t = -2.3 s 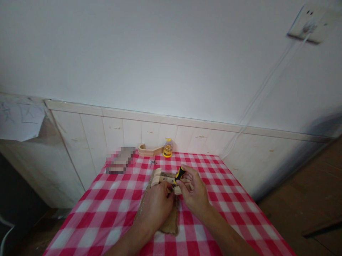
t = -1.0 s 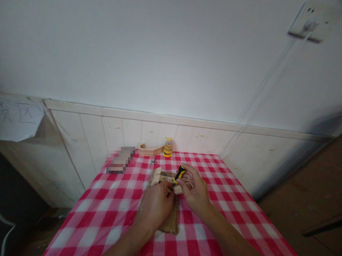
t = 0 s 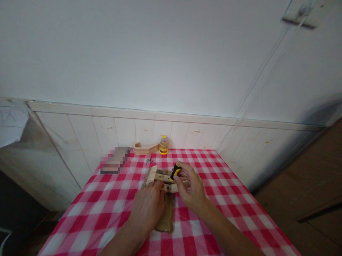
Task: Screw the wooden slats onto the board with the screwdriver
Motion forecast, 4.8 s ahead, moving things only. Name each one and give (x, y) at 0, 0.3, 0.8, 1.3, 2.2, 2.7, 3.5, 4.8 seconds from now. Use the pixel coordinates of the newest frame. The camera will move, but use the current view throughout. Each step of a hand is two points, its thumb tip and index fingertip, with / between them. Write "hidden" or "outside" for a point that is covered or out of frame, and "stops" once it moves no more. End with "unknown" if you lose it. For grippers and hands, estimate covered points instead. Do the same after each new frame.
yellow and black screwdriver: (175, 173) (175, 173) (188, 158) (189, 156) (175, 172) (168, 171) (154, 177) (156, 178)
brown printed board: (161, 203) (161, 203) (152, 195) (156, 189) (156, 190) (160, 193) stops
hooked wooden slat: (166, 188) (166, 188) (166, 187) (158, 192) (163, 195) (169, 200) (169, 202) (168, 203)
hooked wooden slat: (167, 178) (167, 178) (169, 178) (168, 194) (173, 196) (179, 200) (178, 203) (178, 204)
left hand: (159, 188)/(162, 188) (159, 188)/(162, 188) (172, 214)/(169, 194) (144, 201)/(155, 188) (151, 180)/(151, 173) (165, 177)/(168, 174) (157, 181)/(158, 177) (160, 182)/(161, 178)
right hand: (177, 175)/(175, 162) (176, 174)/(175, 161) (188, 159)/(193, 148) (188, 155)/(193, 143) (175, 174)/(176, 162) (166, 176)/(173, 167) (169, 192)/(166, 197) (166, 193)/(164, 195)

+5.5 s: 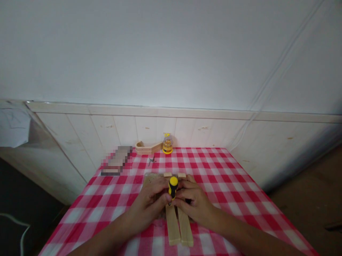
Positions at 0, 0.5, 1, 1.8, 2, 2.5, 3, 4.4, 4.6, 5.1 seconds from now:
yellow and black screwdriver: (173, 188) (172, 189) (170, 188) (168, 188) (173, 190) (167, 183) stops
left hand: (174, 193)/(181, 190) (171, 194)/(181, 188) (170, 193)/(176, 195) (168, 193)/(177, 188) (172, 196)/(178, 187) (167, 190)/(172, 187) (167, 191)/(171, 186) (166, 189)/(170, 172) (164, 189)/(169, 172) (163, 190)/(167, 174)
right hand: (170, 200)/(172, 205) (172, 203)/(167, 202) (175, 201)/(165, 196) stops

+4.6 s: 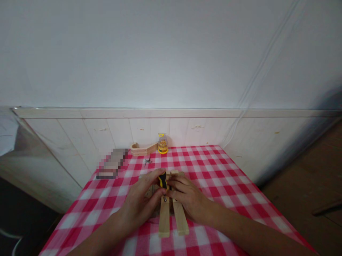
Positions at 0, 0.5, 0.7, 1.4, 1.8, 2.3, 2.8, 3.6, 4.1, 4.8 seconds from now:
left hand: (159, 187)/(163, 171) (159, 188)/(161, 172) (161, 189)/(162, 174) (160, 188)/(159, 172) (159, 188)/(159, 171) (159, 189)/(159, 172) (158, 190)/(159, 175) (162, 191)/(163, 176) (163, 189)/(163, 174) (163, 191)/(166, 179)

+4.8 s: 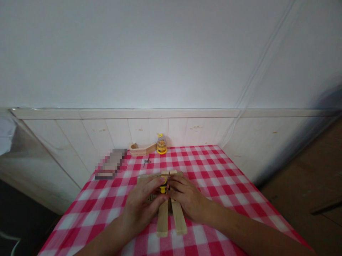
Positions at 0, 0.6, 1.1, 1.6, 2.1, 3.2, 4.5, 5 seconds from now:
yellow and black screwdriver: (163, 187) (162, 186) (162, 186) (163, 186) (163, 187) (163, 185) (171, 189) (166, 185)
left hand: (162, 191)/(164, 179) (161, 192)/(163, 178) (161, 191)/(163, 177) (161, 191)/(163, 178) (164, 195)/(161, 179) (161, 194)/(158, 176) (167, 193)/(177, 181) (163, 191)/(164, 178)

